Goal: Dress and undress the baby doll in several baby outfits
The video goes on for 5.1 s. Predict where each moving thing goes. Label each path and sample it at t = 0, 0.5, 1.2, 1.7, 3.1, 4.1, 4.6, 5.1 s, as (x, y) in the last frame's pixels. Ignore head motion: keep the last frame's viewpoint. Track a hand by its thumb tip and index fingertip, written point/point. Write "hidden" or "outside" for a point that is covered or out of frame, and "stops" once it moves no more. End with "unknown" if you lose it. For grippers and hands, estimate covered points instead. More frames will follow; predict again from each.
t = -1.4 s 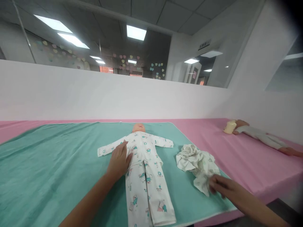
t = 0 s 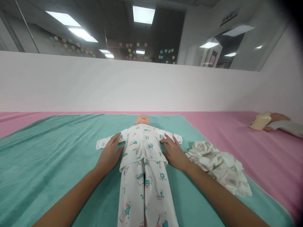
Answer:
left hand: (122, 145)/(122, 135) (144, 163)/(148, 157) (144, 170)/(150, 163) (143, 174)/(151, 161) (150, 178)/(157, 171) (140, 162)/(146, 161) (138, 156)/(142, 146) (137, 126)/(141, 125)
right hand: (164, 150)/(160, 143) (137, 188)/(129, 174) (135, 207)/(131, 181) (136, 207)/(129, 184) (137, 194)/(138, 203) (153, 173)/(144, 174) (148, 159)/(146, 149) (139, 129)/(144, 128)

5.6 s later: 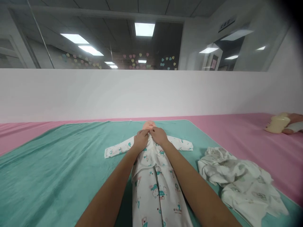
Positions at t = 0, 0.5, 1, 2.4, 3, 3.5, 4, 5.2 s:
white printed baby shirt: (151, 148) (149, 152) (151, 151) (155, 151) (155, 153) (154, 153) (154, 153) (152, 151)
right hand: (152, 130)/(152, 134) (149, 139)/(152, 141) (151, 139)/(154, 147) (158, 143)/(159, 146) (159, 144)/(160, 146) (157, 143)/(159, 145) (158, 143)/(159, 145) (155, 155)/(159, 159)

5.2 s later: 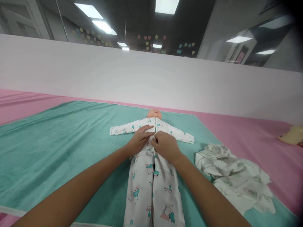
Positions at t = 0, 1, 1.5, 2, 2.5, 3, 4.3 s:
left hand: (150, 135)/(157, 134) (151, 137)/(157, 133) (151, 137)/(156, 135) (150, 138)/(156, 138) (144, 133)/(141, 134) (116, 124)/(114, 124) (112, 126)/(113, 125)
right hand: (155, 138)/(159, 143) (157, 135)/(159, 140) (158, 134)/(158, 138) (161, 132)/(161, 136) (180, 132)/(180, 136) (197, 134)/(195, 138) (202, 133)/(198, 136)

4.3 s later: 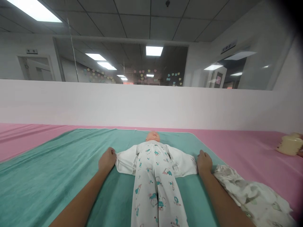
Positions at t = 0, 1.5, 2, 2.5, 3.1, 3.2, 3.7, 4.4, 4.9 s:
baby doll: (153, 158) (151, 157) (156, 159) stops
white printed baby shirt: (155, 154) (157, 156) (142, 163) (139, 164) (176, 163) (176, 163) (176, 163) (182, 165) (180, 164)
left hand: (113, 153)/(114, 152) (134, 154)/(137, 149) (129, 154)/(132, 150) (125, 150)/(128, 146) (122, 147)/(123, 148) (122, 148)/(123, 149) (124, 149)/(124, 149) (174, 156)/(174, 152) (175, 156)/(171, 149)
right hand: (201, 152)/(198, 156) (136, 153)/(138, 152) (140, 152)/(143, 148) (140, 149)/(142, 144) (125, 164)/(130, 155) (121, 168)/(124, 159) (177, 158)/(175, 150) (194, 154)/(195, 159) (187, 158)/(190, 159)

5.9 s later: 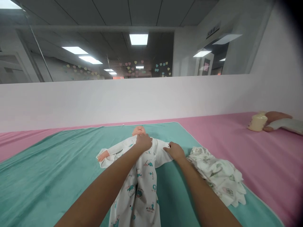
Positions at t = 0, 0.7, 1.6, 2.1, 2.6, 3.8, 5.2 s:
baby doll: (138, 153) (137, 153) (131, 154) (124, 152) (132, 153) (127, 151) (127, 152)
white printed baby shirt: (159, 152) (160, 151) (160, 149) (156, 149) (161, 151) (151, 152) (151, 152)
white printed baby pants: (137, 189) (137, 189) (137, 189) (137, 189) (137, 189) (130, 184) (128, 193)
left hand: (150, 142)/(151, 141) (151, 143)/(150, 141) (152, 148)/(153, 145) (146, 139)/(145, 137) (159, 150)/(158, 146) (117, 158)/(117, 147) (108, 181)/(114, 168)
right hand: (166, 148)/(169, 149) (167, 146)/(171, 145) (175, 143)/(174, 142) (180, 144)/(178, 142) (176, 140)/(176, 141) (139, 155)/(143, 145) (139, 173)/(139, 162)

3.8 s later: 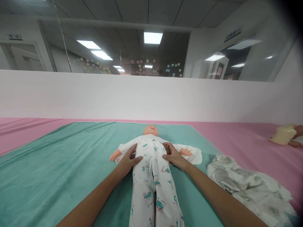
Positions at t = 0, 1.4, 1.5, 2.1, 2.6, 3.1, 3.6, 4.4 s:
baby doll: (151, 150) (152, 151) (152, 151) (152, 146) (152, 147) (153, 143) stops
white printed baby pants: (154, 186) (154, 195) (153, 195) (152, 193) (153, 196) (156, 188) (156, 192) (158, 192)
left hand: (142, 156)/(138, 144) (134, 180)/(137, 166) (135, 175)/(134, 167) (136, 165)/(139, 160) (143, 176)/(144, 166) (144, 166)/(145, 164) (147, 185)/(150, 168) (149, 180)/(153, 175)
right hand: (163, 156)/(163, 145) (168, 175)/(163, 164) (168, 178)/(162, 167) (166, 163)/(167, 164) (165, 181)/(164, 176) (165, 165)/(171, 170) (171, 186)/(167, 178) (171, 176)/(170, 176)

